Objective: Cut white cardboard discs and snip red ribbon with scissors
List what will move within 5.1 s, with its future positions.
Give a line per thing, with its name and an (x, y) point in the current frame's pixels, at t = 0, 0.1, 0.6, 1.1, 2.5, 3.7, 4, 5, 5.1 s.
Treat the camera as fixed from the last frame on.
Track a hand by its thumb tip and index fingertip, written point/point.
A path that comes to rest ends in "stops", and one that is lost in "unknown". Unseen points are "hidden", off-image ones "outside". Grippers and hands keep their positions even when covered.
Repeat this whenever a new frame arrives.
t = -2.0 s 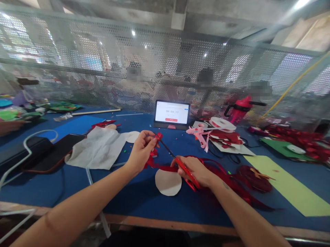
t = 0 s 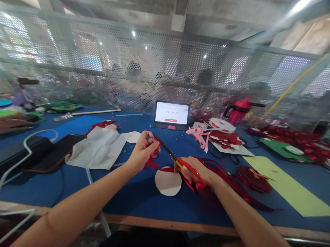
left hand: (161, 141)/(153, 139) (161, 141)/(153, 138) (161, 142)/(152, 139) (161, 142)/(152, 139) (157, 137)/(153, 143) (160, 138)/(160, 142) (155, 139)/(156, 143) stops
right hand: (180, 167)/(177, 173) (181, 167)/(176, 173) (179, 165)/(176, 174) (176, 163)/(176, 170) (179, 171)/(171, 169) (175, 158)/(174, 167) (176, 156)/(174, 167) (175, 170)/(173, 167) (176, 169)/(174, 169)

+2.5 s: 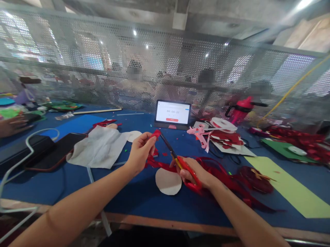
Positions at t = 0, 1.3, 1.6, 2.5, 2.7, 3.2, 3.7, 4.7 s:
left hand: (158, 136)/(154, 142) (161, 137)/(161, 142) (156, 139)/(156, 142) (161, 139)/(157, 142) (162, 140)/(157, 143) (163, 141)/(157, 143) (158, 136)/(158, 140) (158, 137)/(156, 140)
right hand: (180, 171)/(171, 169) (176, 158)/(174, 167) (177, 155)/(175, 167) (175, 170)/(173, 167) (176, 169)/(175, 169) unknown

